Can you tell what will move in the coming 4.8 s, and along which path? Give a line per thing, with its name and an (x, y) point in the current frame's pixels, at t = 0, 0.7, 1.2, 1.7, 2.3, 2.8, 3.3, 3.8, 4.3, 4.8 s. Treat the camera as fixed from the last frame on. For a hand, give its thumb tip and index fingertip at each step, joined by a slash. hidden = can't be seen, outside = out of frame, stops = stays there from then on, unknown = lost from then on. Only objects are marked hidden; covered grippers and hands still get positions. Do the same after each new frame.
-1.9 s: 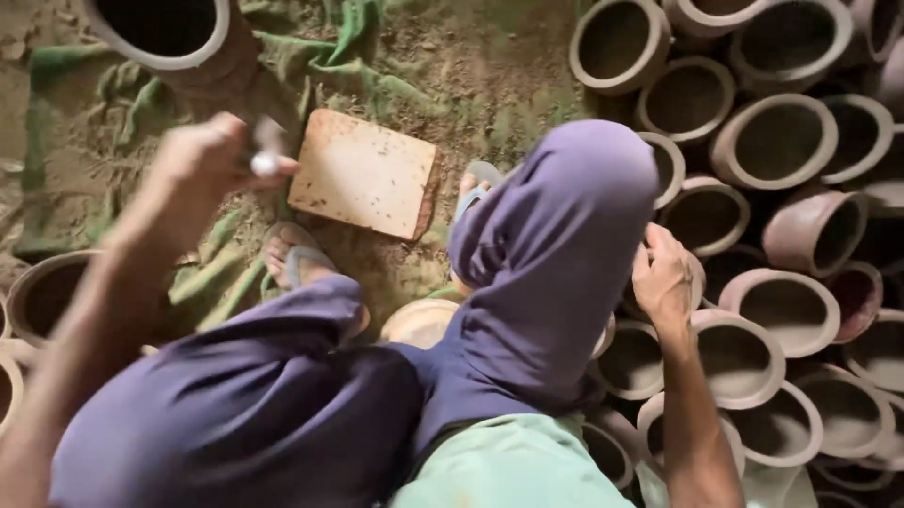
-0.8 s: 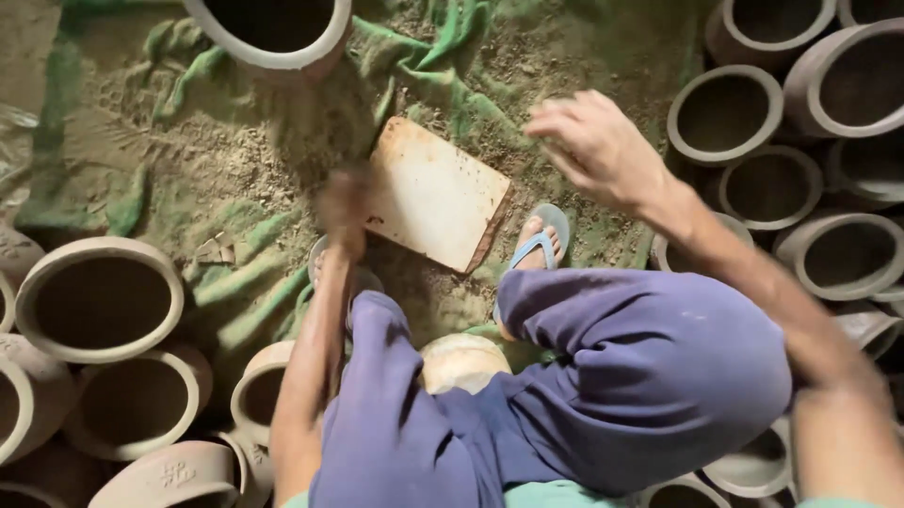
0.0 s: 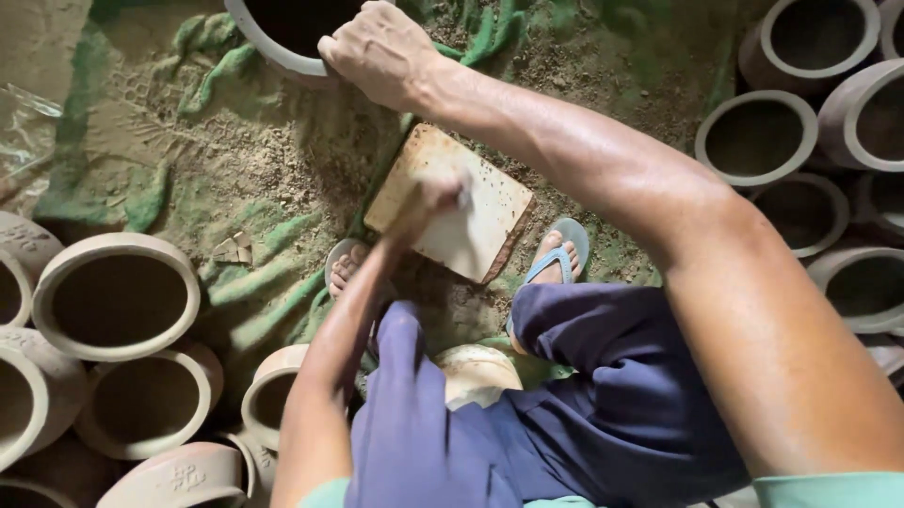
metal ring scraper: (460, 193) (410, 199) (361, 204) (373, 235) (431, 275) (410, 255) (430, 204) (435, 229) (423, 233) (431, 244)
clay pot: (301, 25) (481, 68) (535, 167) (513, 189) (512, 164) (521, 173) (509, 191) stops
square wooden board: (449, 202) (452, 210) (498, 200) stops
left hand: (442, 170)/(458, 178) (477, 157)/(480, 169) (336, 199)/(360, 197) (320, 243)/(384, 222) (428, 300)/(442, 276) (392, 259)/(429, 241) (442, 209)/(433, 193) (400, 223)/(440, 214) (440, 247)/(403, 208) (458, 258)/(420, 217)
right hand: (347, 68)/(343, 50) (501, 135)/(507, 99) (536, 218)/(545, 215) (531, 235)/(527, 222) (506, 159)/(528, 101) (472, 240)/(459, 191) (503, 248)/(487, 229) (447, 216)/(445, 194) (429, 213)/(422, 205) (416, 250)/(428, 253)

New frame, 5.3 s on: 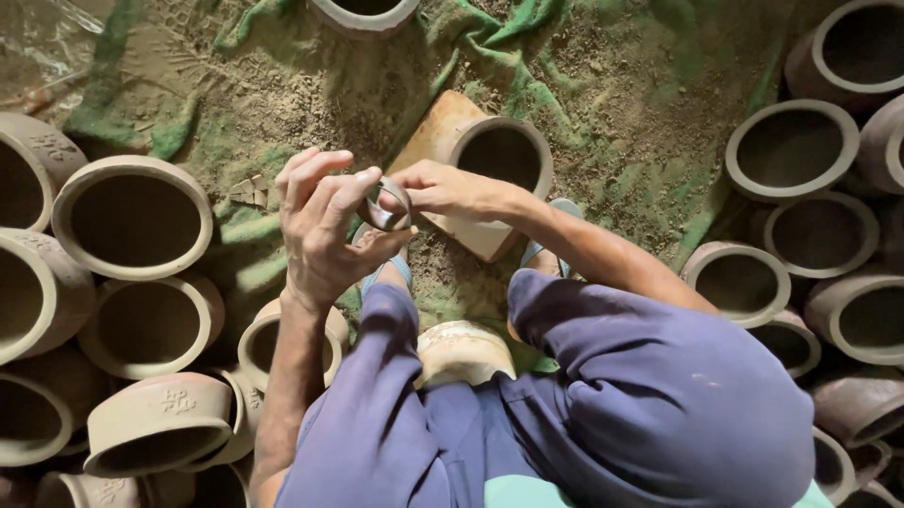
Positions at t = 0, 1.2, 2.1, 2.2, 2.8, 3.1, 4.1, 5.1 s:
metal ring scraper: (386, 206) (384, 182) (433, 182) (437, 171) (555, 133) (415, 124) (489, 124) (420, 180)
clay pot: (499, 165) (499, 165) (504, 182) (504, 180) (499, 190) (497, 181) (480, 185) (488, 190)
left hand: (410, 222)/(372, 170) (397, 195)/(377, 160) (448, 185)/(436, 164) (451, 174)/(441, 155) (566, 143)/(545, 120) (432, 121)/(440, 107) (504, 119)/(488, 115) (428, 176)/(427, 163)
right hand: (387, 193)/(375, 197) (450, 222)/(458, 156) (460, 233)/(476, 219) (464, 234)/(476, 220) (486, 235)/(488, 223) (488, 241)/(477, 213) (471, 237)/(474, 227) (455, 245)/(469, 235)

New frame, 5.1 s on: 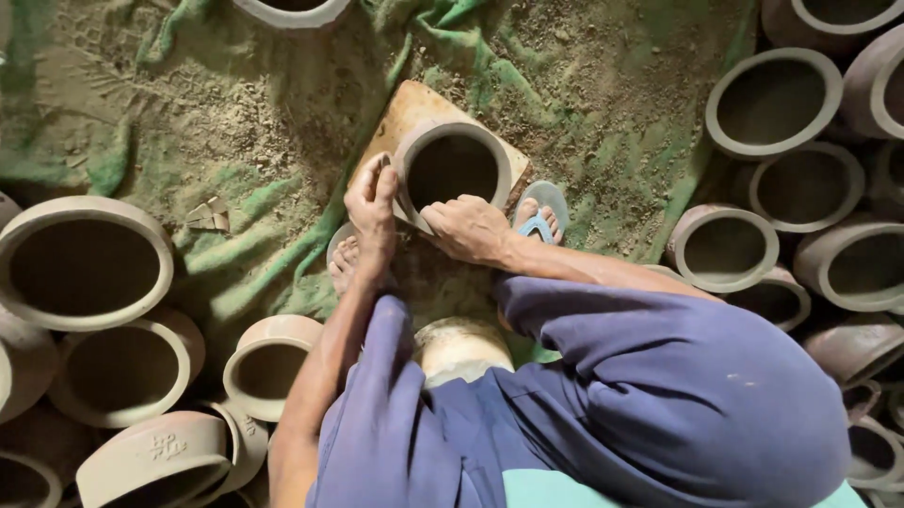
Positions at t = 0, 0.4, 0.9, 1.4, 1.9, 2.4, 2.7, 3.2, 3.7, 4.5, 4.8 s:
metal ring scraper: (380, 169) (489, 127) (373, 133) (407, 140) (359, 157) (307, 175) (346, 154) (275, 81) outside (347, 261) outside
clay pot: (452, 174) (453, 187) (458, 179) (458, 181) (451, 172) (461, 156) (426, 185) (450, 186) (549, 373) (478, 323) (535, 357)
left hand: (386, 164)/(385, 150) (505, 126)/(470, 115) (397, 141)/(391, 122) (412, 127)/(412, 122) (530, 193)/(530, 163) (293, 165)/(319, 159) (320, 145)/(358, 141) (180, 89)/(282, 41) outside (306, 271)/(351, 249) outside/(511, 453)
right hand: (424, 234)/(438, 222) (462, 237)/(462, 224) (467, 250)/(445, 208) (437, 245)/(446, 231) (430, 244)/(449, 227) (501, 130)/(475, 141) (508, 162)/(477, 153) (544, 183)/(523, 198) (675, 349)/(546, 314) (576, 323)/(512, 318) (579, 335)/(527, 342)

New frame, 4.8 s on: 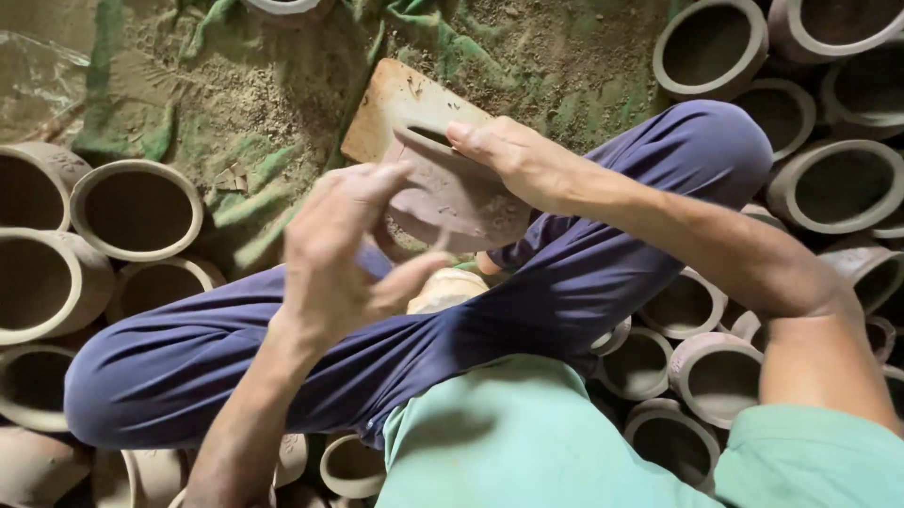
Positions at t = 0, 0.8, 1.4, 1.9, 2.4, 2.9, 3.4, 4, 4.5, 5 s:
metal ring scraper: (410, 223) (390, 238) (440, 229) (461, 234) (460, 226) (448, 231) (431, 208) (327, 117) (316, 130) (421, 201)
clay pot: (455, 190) (444, 179) (444, 176) (444, 168) (446, 171) (440, 168) (432, 181) (400, 200) (413, 202) (431, 182)
left hand: (424, 237)/(385, 154) (421, 254)/(390, 185) (468, 252)/(444, 185) (489, 256)/(462, 189) (489, 250)/(459, 186) (474, 256)/(448, 192) (464, 235)/(423, 160) (268, 122)/(324, 115) (273, 133)/(328, 117) (465, 211)/(400, 153)
right hand: (457, 129)/(450, 182) (453, 128)/(456, 174) (450, 127)/(431, 159) (452, 115)/(429, 156) (449, 118)/(428, 153) (446, 120)/(436, 164) (452, 139)/(462, 187) (451, 193)/(499, 201) (441, 164)/(474, 193) (447, 144)/(432, 193)

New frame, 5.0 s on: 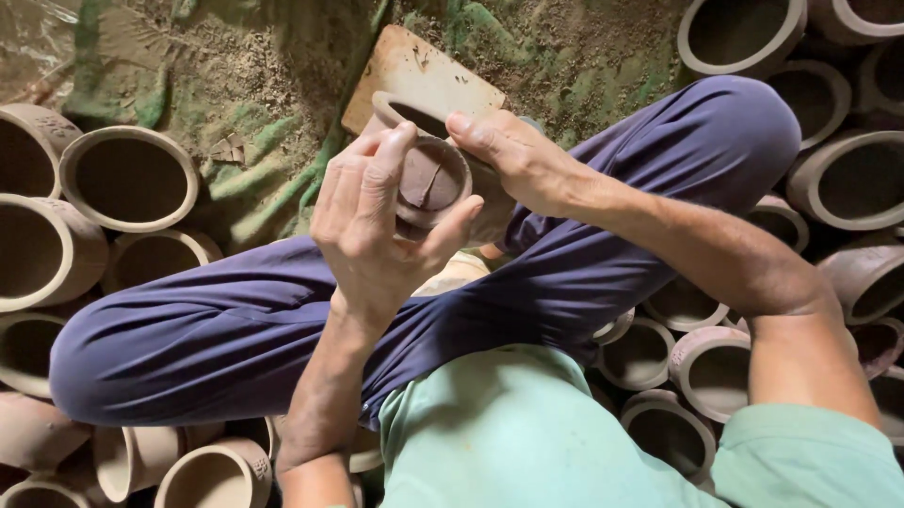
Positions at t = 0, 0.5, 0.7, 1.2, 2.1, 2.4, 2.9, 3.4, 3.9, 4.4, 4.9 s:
metal ring scraper: (429, 179) (423, 196) (391, 200) (433, 186) (431, 179) (396, 243) (418, 199) (361, 244) (412, 172) (371, 173) (449, 194)
clay pot: (441, 162) (435, 164) (436, 166) (438, 148) (438, 132) (446, 141) (447, 136) (444, 131) (444, 136) (447, 147) (448, 131)
left hand: (475, 193)/(409, 126) (461, 204)/(396, 146) (442, 216)/(373, 149) (474, 192)/(414, 131) (466, 198)/(411, 132) (437, 242)/(389, 181) (469, 210)/(396, 145) (411, 252)/(352, 191) (447, 194)/(384, 119) (422, 188)/(361, 115) (474, 205)/(420, 124)
right hand: (459, 122)/(441, 174) (461, 123)/(455, 177) (457, 122)/(467, 173) (461, 122)/(457, 176) (469, 105)/(497, 163) (482, 86)/(493, 148) (506, 57)/(468, 113) (515, 62)/(485, 123) (494, 103)/(484, 164) (492, 109)/(499, 170) (492, 71)/(476, 139)

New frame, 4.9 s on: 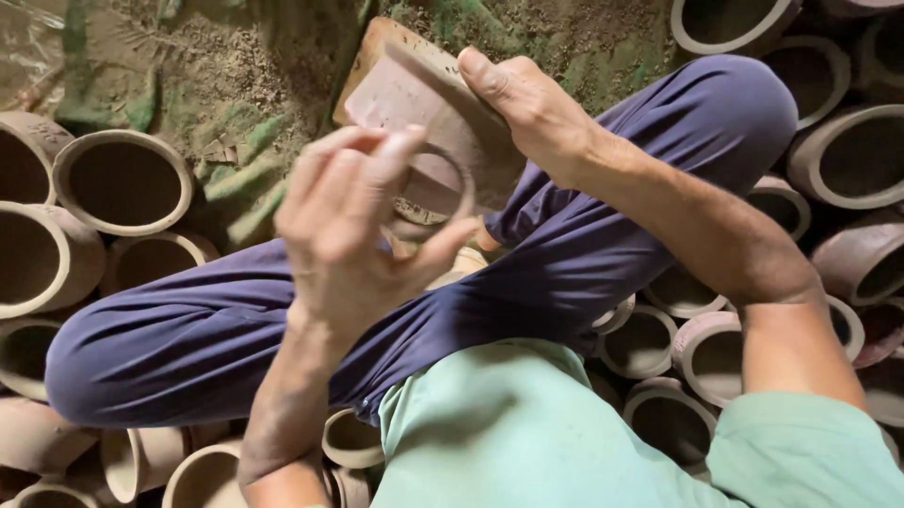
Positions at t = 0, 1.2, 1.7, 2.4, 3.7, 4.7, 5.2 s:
metal ring scraper: (431, 190) (238, 103) (315, 76) (312, 98) (415, 196) (387, 242) (394, 201)
clay pot: (432, 127) (412, 151) (403, 171) (399, 188) (430, 162) (427, 147) (434, 134)
left hand: (458, 200)/(398, 120) (212, 122)/(280, 77) (266, 83)/(344, 66) (262, 96)/(338, 76) (458, 200)/(391, 141) (424, 245)/(370, 189) (442, 215)/(369, 151)
right hand: (472, 63)/(461, 133) (480, 94)/(481, 152) (438, 182)/(454, 201) (434, 201)/(479, 207) (448, 130)/(447, 180) (456, 112)/(483, 162) (482, 51)/(457, 115)

